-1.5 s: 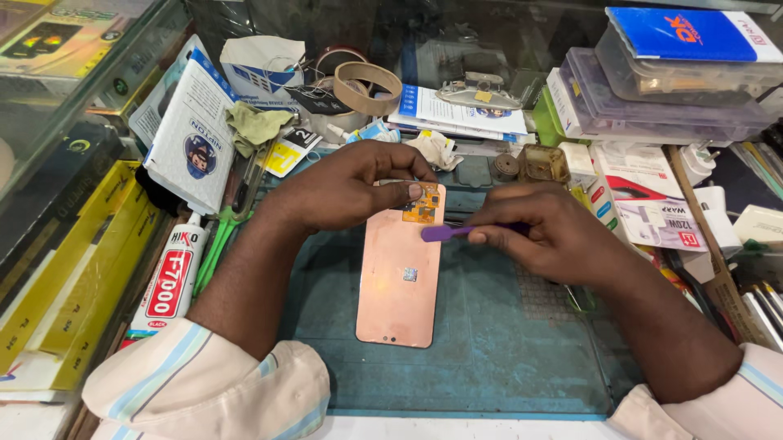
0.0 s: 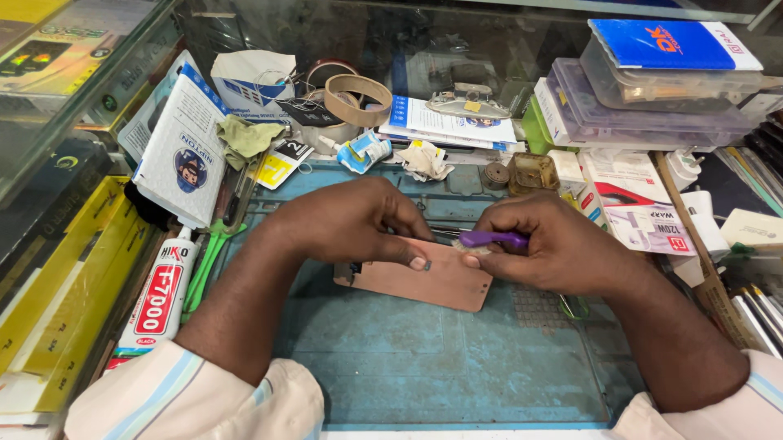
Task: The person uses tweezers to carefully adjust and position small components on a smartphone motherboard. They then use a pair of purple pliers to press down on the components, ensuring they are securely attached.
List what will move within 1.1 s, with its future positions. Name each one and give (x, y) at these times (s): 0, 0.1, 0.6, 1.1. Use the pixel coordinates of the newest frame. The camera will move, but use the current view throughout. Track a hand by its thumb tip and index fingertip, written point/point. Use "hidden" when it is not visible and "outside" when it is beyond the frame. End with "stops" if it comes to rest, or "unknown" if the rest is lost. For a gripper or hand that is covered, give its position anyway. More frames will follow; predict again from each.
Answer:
purple brush: (505, 241) (500, 230) (504, 249) (534, 247)
right hand: (472, 266)/(483, 256) (479, 258)/(475, 233) (496, 263)/(499, 253) (522, 265)/(536, 254)

